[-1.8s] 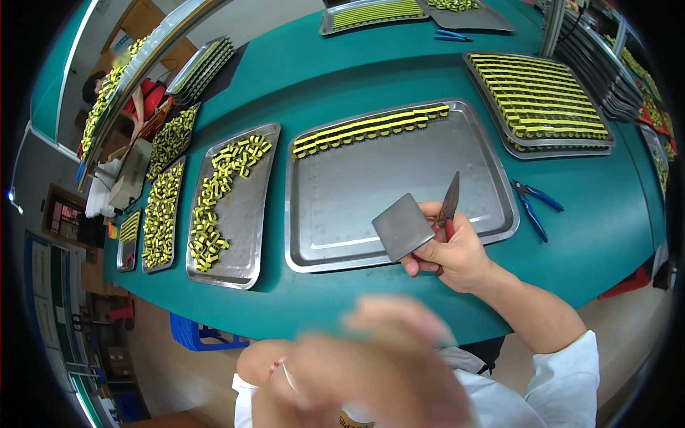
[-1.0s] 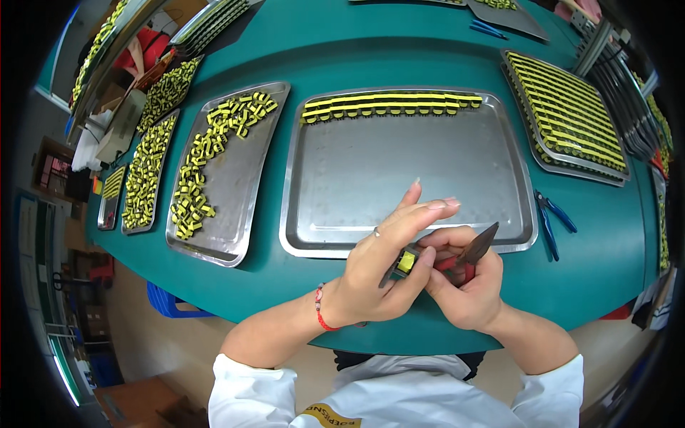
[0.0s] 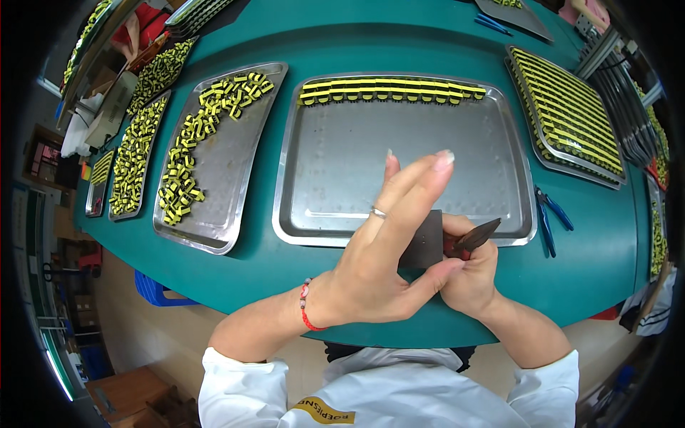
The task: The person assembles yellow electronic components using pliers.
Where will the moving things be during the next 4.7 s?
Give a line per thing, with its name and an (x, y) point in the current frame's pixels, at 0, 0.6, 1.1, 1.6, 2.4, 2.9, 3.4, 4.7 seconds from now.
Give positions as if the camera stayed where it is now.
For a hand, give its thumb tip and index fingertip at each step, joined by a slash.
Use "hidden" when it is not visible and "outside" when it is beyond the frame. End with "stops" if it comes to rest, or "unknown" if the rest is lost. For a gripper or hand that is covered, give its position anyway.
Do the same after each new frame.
red-handled pliers: (463, 244) (473, 260) (471, 240) (480, 206) (468, 91) (476, 90) (436, 246) (454, 258)
gray square plate: (424, 240) (368, 185) (310, 127) hidden hidden hidden (239, 113) (379, 214)
yellow and black component: hidden (430, 239) (441, 222) (438, 192) hidden hidden (472, 99) (472, 99)
yellow and black component: hidden hidden hidden hidden hidden (249, 117) (246, 104) (415, 206)
left hand: (442, 253)/(436, 156) (355, 171)/(388, 133) (328, 110)/(328, 118) (244, 124)/(243, 108) (248, 123)/(244, 112) (248, 125)/(245, 118) (256, 106)/(245, 98) (415, 221)/(433, 174)
right hand: (421, 256)/(421, 223) (415, 261)/(440, 230) (426, 246)/(452, 223) (441, 206)/(444, 179) (468, 105)/(477, 99) (471, 103)/(478, 98) (413, 261)/(409, 252) (463, 309)/(437, 292)

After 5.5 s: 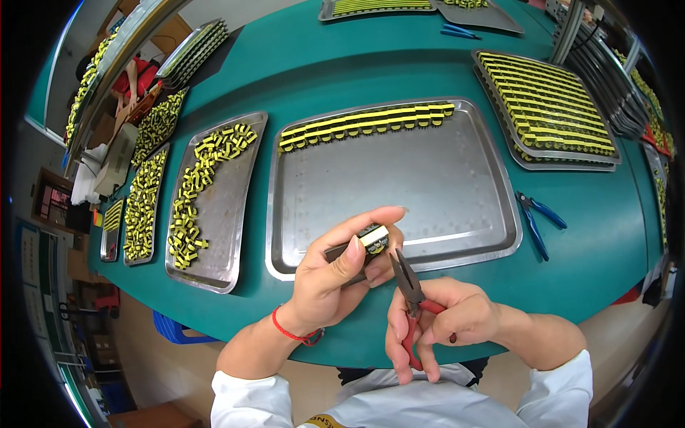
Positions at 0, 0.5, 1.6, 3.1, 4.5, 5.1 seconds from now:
red-handled pliers: (413, 295) (415, 290) (412, 287) (411, 291) (439, 278) (433, 280)
gray square plate: (342, 255) (348, 276) (367, 271) (352, 260) (372, 266) (385, 252)
yellow and black component: (374, 240) (388, 245) (388, 242) (379, 236) (395, 268) (395, 269)
left hand: (357, 243)/(397, 208) (386, 261)/(387, 211) (384, 247)/(386, 230) (388, 243)/(380, 224) (337, 244)/(413, 218) (363, 244)/(422, 222)
right hand: (435, 341)/(397, 330) (427, 333)/(404, 325) (426, 333)/(397, 316) (429, 333)/(394, 323) (399, 283)/(402, 254) (393, 284)/(401, 260)

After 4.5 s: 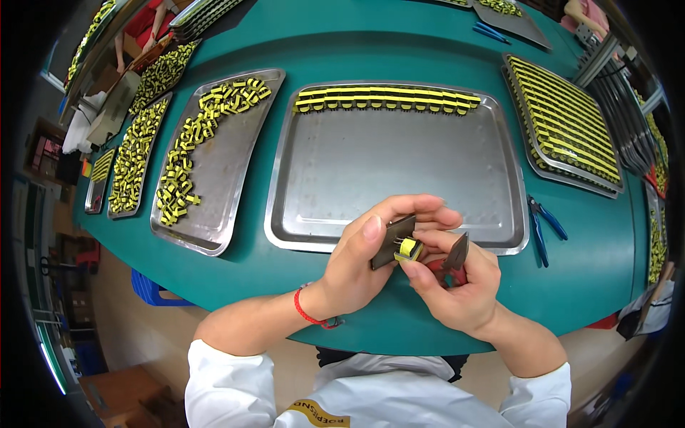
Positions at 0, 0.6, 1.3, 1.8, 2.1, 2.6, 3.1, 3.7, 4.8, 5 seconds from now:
red-handled pliers: (453, 265) (445, 266) (450, 258) (453, 254) (453, 254) (457, 259) (465, 305) (478, 259) (478, 104) (480, 105)
gray square plate: (393, 242) (406, 229) (380, 254) (434, 262) (418, 264) (405, 242) (382, 248) (407, 234) hidden hidden
yellow and black component: (409, 249) (407, 250) (395, 254) hidden hidden hidden (432, 269) (451, 243) hidden hidden
left hand: (363, 212)/(438, 198) (390, 217)/(444, 205) (416, 246)/(430, 197) (426, 272)/(457, 207) (433, 273)/(444, 188) (417, 243)/(441, 206) (426, 247)/(430, 247) (436, 238)/(443, 233) (411, 211)/(397, 212) (412, 208)/(401, 206)
right hand: (411, 265)/(418, 235) (403, 266)/(414, 241) (413, 276)/(424, 256) (411, 269)/(422, 237) (417, 266)/(420, 241) (405, 275)/(423, 247) (412, 283)/(447, 268) (434, 259)/(462, 235) (480, 118)/(488, 111) (479, 114)/(484, 107)

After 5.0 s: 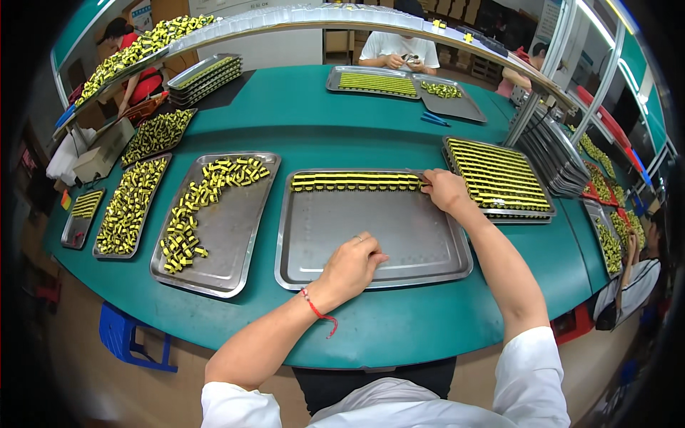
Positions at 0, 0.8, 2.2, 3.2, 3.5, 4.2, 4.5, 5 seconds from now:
red-handled pliers: (425, 180) (425, 193) (431, 237) (434, 243) (434, 255) (418, 282) (407, 285) (396, 294)
gray square plate: hidden hidden (367, 256) (358, 262) (356, 270) (368, 282) (356, 263) (355, 277)
yellow and black component: hidden hidden (405, 249) (418, 260) (406, 265) (392, 271) (372, 249) (377, 257)
left hand: (382, 257)/(374, 256) (293, 190)/(300, 190) (396, 269)/(400, 237) (376, 256)/(395, 244) (382, 262)/(385, 268) (396, 281)/(395, 258) (380, 261)/(377, 234) (376, 265)/(380, 240)
right hand: (425, 187)/(428, 181) (415, 206)/(415, 190) (412, 245)/(401, 230) (433, 265)/(416, 251) (404, 283)/(406, 253) (399, 279)/(405, 263) (414, 307)/(396, 292) (407, 319)/(389, 309)

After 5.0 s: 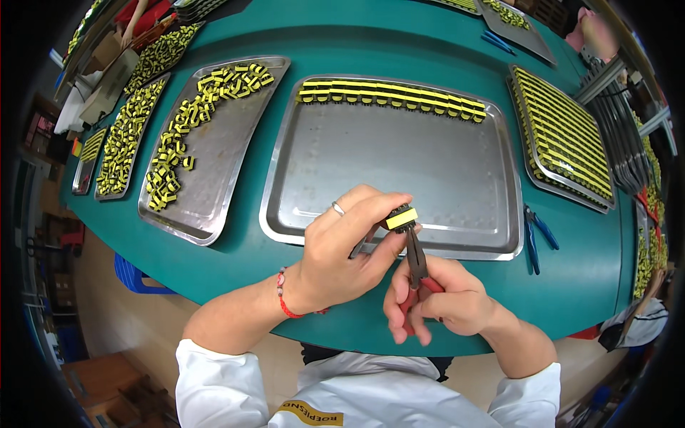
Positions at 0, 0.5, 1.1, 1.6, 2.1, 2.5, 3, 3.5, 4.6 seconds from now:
red-handled pliers: (417, 274) (417, 271) (410, 269) (418, 271) (459, 249) (454, 267) (438, 268) (427, 257) (449, 242)
gray square plate: (362, 245) (363, 248) (362, 238) (363, 246) (362, 231) (371, 230) (380, 244) (379, 256) (375, 232)
yellow and black component: (401, 218) (401, 221) (396, 216) (402, 226) (398, 220) (419, 238) (394, 250) (393, 247) hidden
left hand: (398, 228)/(410, 196) (391, 230)/(412, 202) (392, 224)/(408, 199) (400, 233)/(412, 207) (405, 233)/(404, 214) (374, 198)/(412, 206) (358, 218)/(428, 207) (380, 209)/(426, 206) (397, 216)/(403, 185)
right hand: (423, 312)/(402, 297) (421, 308)/(403, 295) (422, 313)/(394, 297) (430, 312)/(402, 298) (416, 269)/(426, 241) (411, 257)/(429, 225) (398, 267)/(406, 234) (389, 262)/(400, 237) (419, 245)/(416, 219)

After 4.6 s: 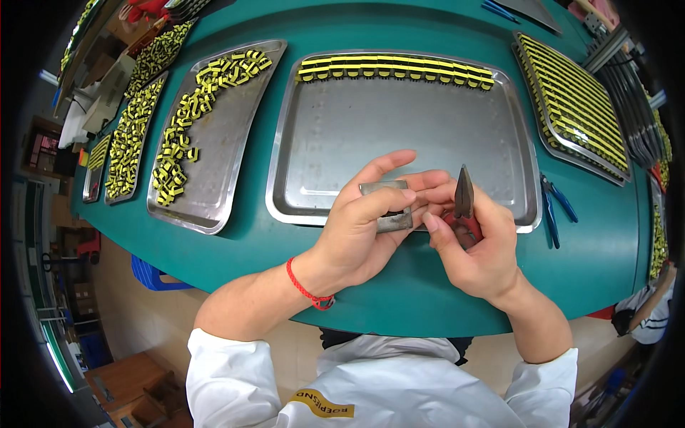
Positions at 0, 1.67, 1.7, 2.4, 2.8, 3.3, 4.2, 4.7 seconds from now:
red-handled pliers: (464, 214) (467, 218) (476, 218) (383, 81) (316, 81) (314, 73) (443, 233) (455, 258)
gray square plate: (385, 207) hidden hidden hidden hidden hidden (374, 185) (379, 209)
yellow and black component: hidden (419, 237) (425, 236) (343, 98) (306, 95) (303, 85) (306, 72) (306, 72)
yellow and black component: (193, 154) (193, 154) (193, 154) hidden hidden hidden (415, 177) (427, 199)
left hand: (408, 188)/(413, 156) (418, 181)/(432, 163) (393, 146)/(409, 138) (219, 129)/(220, 126) (222, 133)/(225, 129) (226, 129)/(227, 126) (418, 189)/(412, 159) (423, 220)/(420, 171)
right hand: (433, 218)/(428, 191) (421, 225)/(425, 202) (433, 220)/(438, 196) (364, 103)/(374, 88) (323, 93)/(332, 89) (320, 83)/(327, 73) (446, 279)/(416, 260) (460, 308)/(427, 298)

